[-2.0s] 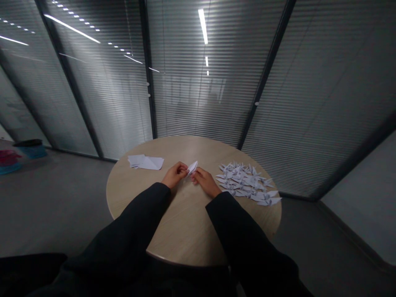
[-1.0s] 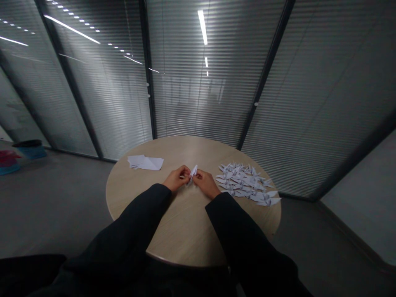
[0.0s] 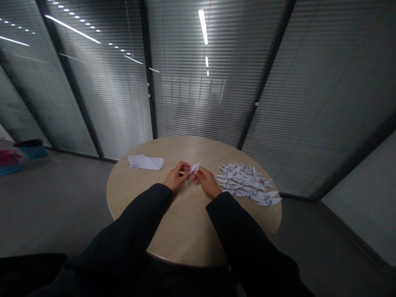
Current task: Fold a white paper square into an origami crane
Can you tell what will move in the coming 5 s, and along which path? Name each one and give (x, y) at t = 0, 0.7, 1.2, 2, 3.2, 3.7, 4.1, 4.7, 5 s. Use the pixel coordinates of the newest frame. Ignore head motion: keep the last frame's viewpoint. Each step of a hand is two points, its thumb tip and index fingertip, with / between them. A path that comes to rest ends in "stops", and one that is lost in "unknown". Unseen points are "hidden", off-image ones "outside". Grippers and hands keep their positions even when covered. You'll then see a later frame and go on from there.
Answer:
left hand: (191, 173)/(189, 168) (190, 174)/(191, 173) (189, 175)/(191, 175) (190, 174)/(189, 171) (191, 175)/(188, 172) (193, 177)/(188, 173) (196, 182)/(195, 182) (196, 184)/(196, 185) (197, 185)/(197, 188)

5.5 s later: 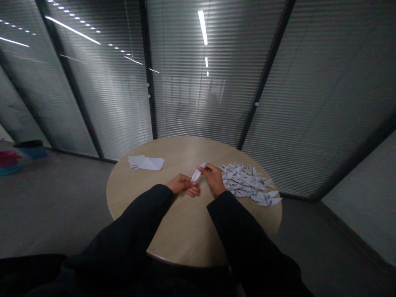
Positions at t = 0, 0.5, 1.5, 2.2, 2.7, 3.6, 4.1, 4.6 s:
left hand: (197, 184)/(198, 188) (199, 184)/(200, 184) (195, 176)/(192, 178) (196, 176)/(195, 176) (194, 174)/(195, 176) (193, 175)/(195, 175) (192, 174)/(195, 174) (191, 177)/(196, 174)
right hand: (198, 167)/(200, 171) (195, 169)/(197, 173) (194, 172)/(195, 168) (194, 173)/(195, 170) (193, 173)/(195, 170) (193, 174)/(192, 169) (194, 173)/(191, 171) (195, 176)/(191, 173)

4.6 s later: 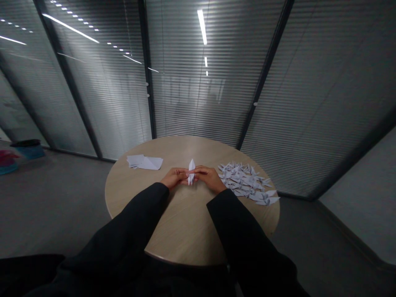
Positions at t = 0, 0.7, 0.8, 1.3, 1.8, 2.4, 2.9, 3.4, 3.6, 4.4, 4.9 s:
left hand: (190, 176)/(195, 173) (188, 171)/(191, 169) (190, 173)/(191, 169) (191, 175)/(188, 161) (192, 176)/(187, 160) (193, 175)/(190, 167) (187, 171)/(190, 170) stops
right hand: (194, 175)/(190, 173) (195, 175)/(186, 170) (194, 174)/(185, 169) (193, 169)/(191, 169) (192, 171)/(191, 174) (196, 167)/(195, 172) (190, 174)/(187, 175) stops

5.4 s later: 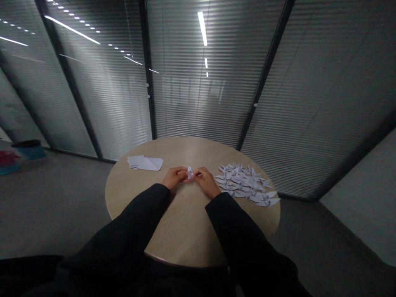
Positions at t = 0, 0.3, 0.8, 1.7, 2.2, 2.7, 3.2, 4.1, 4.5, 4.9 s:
left hand: (191, 174)/(190, 172) (193, 176)/(190, 172) (190, 171)/(186, 170) (190, 170)/(186, 169) (190, 170)/(186, 169) (190, 170)/(188, 165) (191, 169)/(189, 172) (187, 165)/(191, 163) (191, 174)/(193, 165) (190, 171)/(191, 163)
right hand: (192, 176)/(193, 177) (191, 175)/(193, 177) (189, 175)/(188, 177) (187, 176)/(186, 178) (187, 177)/(186, 178) (189, 175)/(189, 179) (186, 178)/(186, 184) (191, 171)/(190, 180) (192, 171)/(190, 178) (192, 169)/(190, 175)

